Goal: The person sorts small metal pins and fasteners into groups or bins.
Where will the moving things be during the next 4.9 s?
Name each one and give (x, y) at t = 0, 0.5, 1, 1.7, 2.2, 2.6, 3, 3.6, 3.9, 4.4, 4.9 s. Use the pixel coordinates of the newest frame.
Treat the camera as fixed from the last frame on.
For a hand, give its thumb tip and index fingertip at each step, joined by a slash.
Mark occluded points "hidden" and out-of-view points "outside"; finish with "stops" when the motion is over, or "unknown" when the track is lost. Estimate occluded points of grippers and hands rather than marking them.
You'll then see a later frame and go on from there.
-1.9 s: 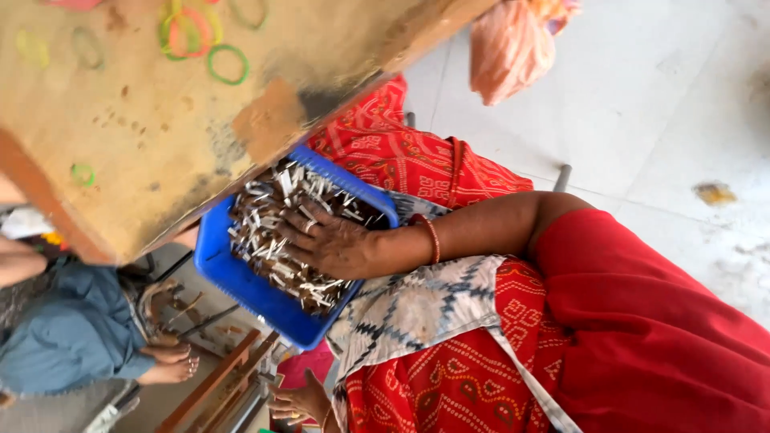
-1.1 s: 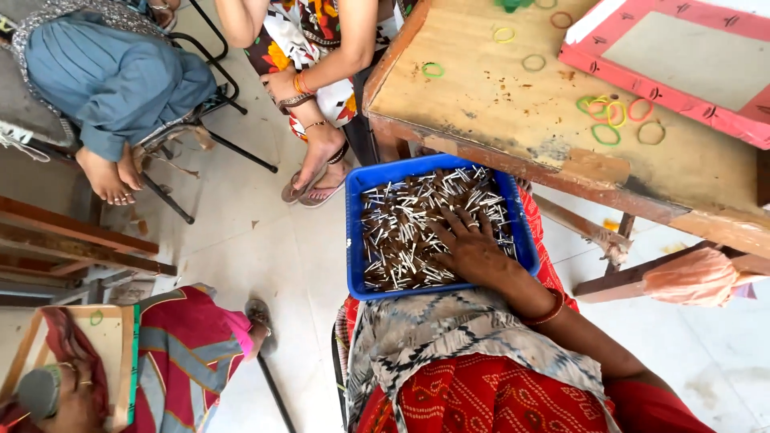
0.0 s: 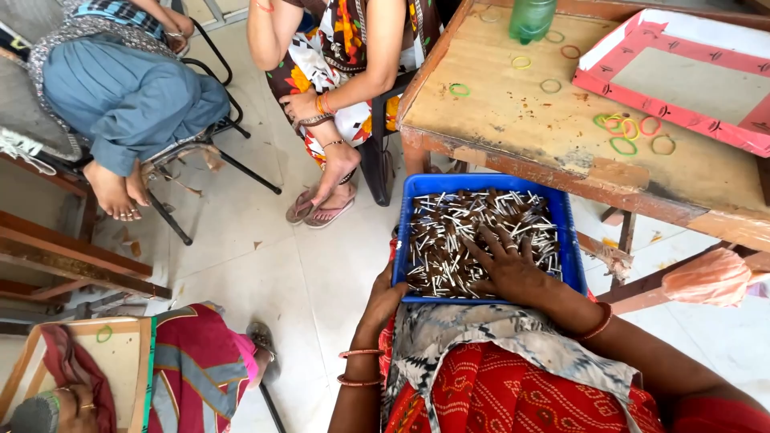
large banded bundle of pins: hidden hidden hidden hidden outside outside outside outside outside (45, 291) (506, 127)
left hand: (404, 288)/(406, 259) (363, 280)/(343, 261) outside (65, 387)/(79, 359) outside (21, 339)/(31, 330) (6, 365)/(11, 356) outside outside (64, 303)/outside (509, 137)/(500, 102)
right hand: (471, 288)/(465, 239) (438, 266)/(431, 234) (441, 261)/(433, 230) (440, 262)/(432, 234) (438, 258)/(433, 229) (434, 252)/(427, 223) (434, 255)/(426, 226) (438, 257)/(433, 229) (437, 256)/(434, 228) (440, 259)/(437, 230) (420, 272)/(410, 241)

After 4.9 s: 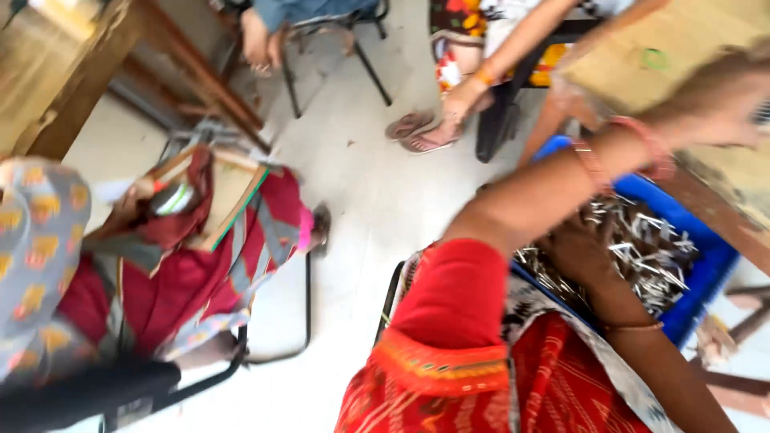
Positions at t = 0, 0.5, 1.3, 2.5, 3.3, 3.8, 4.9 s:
large banded bundle of pins: (762, 115) hidden hidden hidden hidden hidden outside
small bundle of silver pins: (15, 165) (15, 165) (292, 149) (629, 208) (621, 202) (623, 203) (636, 215)
red rubber band: hidden hidden hidden (598, 210) (602, 208) (605, 209) (608, 222)
left hand: (758, 131)/outside (728, 116)/(742, 94) (315, 147)/(294, 135) (604, 226)/(622, 199) (612, 221)/(618, 196) (612, 223)/(622, 196) (636, 240)/(644, 214)
right hand: (533, 236)/(540, 200) (552, 234)/(560, 195) (551, 212)/(566, 182) (613, 222)/(641, 201) (619, 227)/(629, 210) (615, 224)/(634, 218) unknown

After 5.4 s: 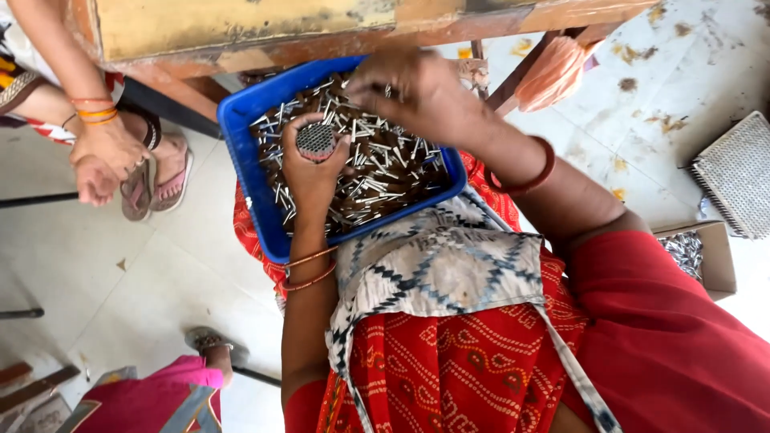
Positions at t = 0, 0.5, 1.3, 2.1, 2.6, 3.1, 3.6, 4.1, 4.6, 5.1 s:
small bundle of silver pins: (315, 141) (314, 149) (316, 148) (335, 152) (330, 118) (316, 114) hidden hidden hidden (314, 127)
red rubber band: (315, 155) (318, 157) (317, 160) (352, 92) outside hidden hidden hidden hidden hidden
left hand: (348, 138)/(319, 118) (346, 160)/(330, 124) (345, 164)/(332, 127) (370, 161)/(352, 133) (361, 119)/(345, 98) (285, 96)/(308, 68) (296, 96)/(303, 55) (272, 107)/(280, 63) (285, 103)/(296, 70) (290, 124)/(300, 92)
right hand: (362, 90)/(358, 80) (346, 153)/(329, 139) (348, 168)/(333, 151) (347, 110)/(350, 86) outside (296, 69)/(284, 77) (296, 86)/(275, 66) (295, 117)/(274, 97) (301, 88)/(275, 68) (308, 88)/(276, 99)

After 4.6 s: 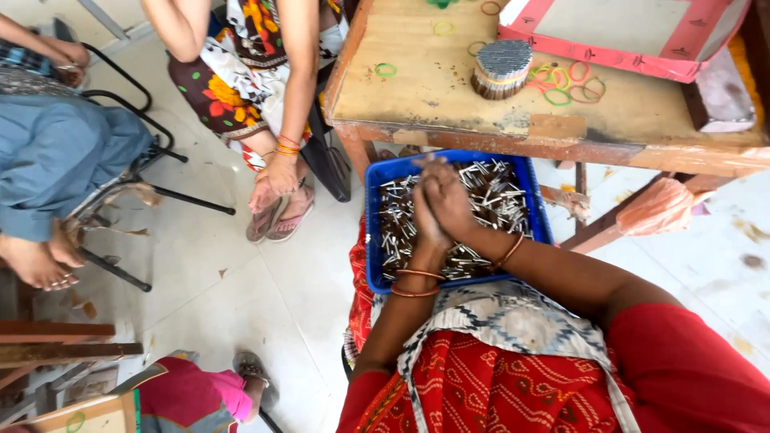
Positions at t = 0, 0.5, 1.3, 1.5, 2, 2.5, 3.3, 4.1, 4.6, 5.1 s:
small bundle of silver pins: hidden (435, 195) (436, 196) (436, 195) (431, 197) (424, 195) (428, 192) (428, 183) (430, 187) (389, 193)
left hand: (419, 175)/(432, 158) (418, 189)/(432, 171) (413, 189)/(433, 172) (409, 186)/(426, 165) (403, 190)/(424, 166) (397, 190)/(415, 160) (393, 191)/(410, 160) (377, 199)/(403, 161) (376, 199)/(405, 161) (365, 198)/(367, 172)
right hand: (437, 167)/(425, 151) (443, 167)/(417, 170) (457, 155)/(421, 154) (448, 163)/(418, 159) (434, 171)/(418, 163) (412, 208)/(414, 162) (455, 159)/(418, 152) (413, 191)/(422, 153) (455, 156)/(419, 152) (381, 201)/(374, 162)

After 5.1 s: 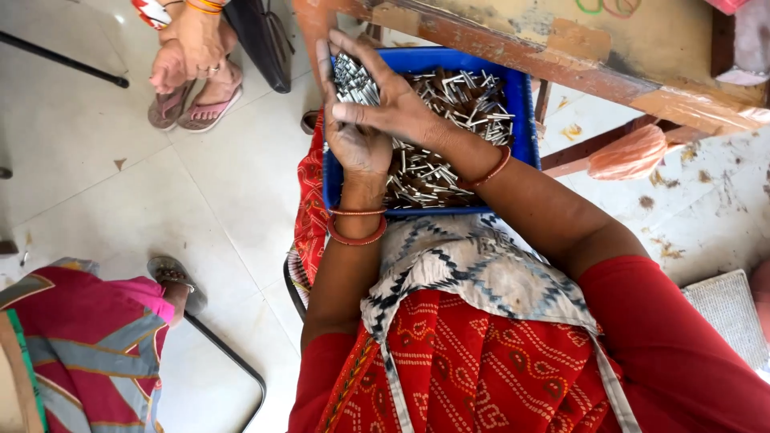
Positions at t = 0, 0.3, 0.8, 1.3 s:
small bundle of silver pins: (354, 84) (292, 100) (272, 108) (266, 124)
left hand: (320, 85)/(322, 48) (233, 129)/(251, 67) (205, 149)/(220, 81) (225, 140)/(235, 85)
right hand: (344, 93)/(336, 31) (283, 124)/(260, 55) (265, 128)/(233, 62) (257, 136)/(224, 70)

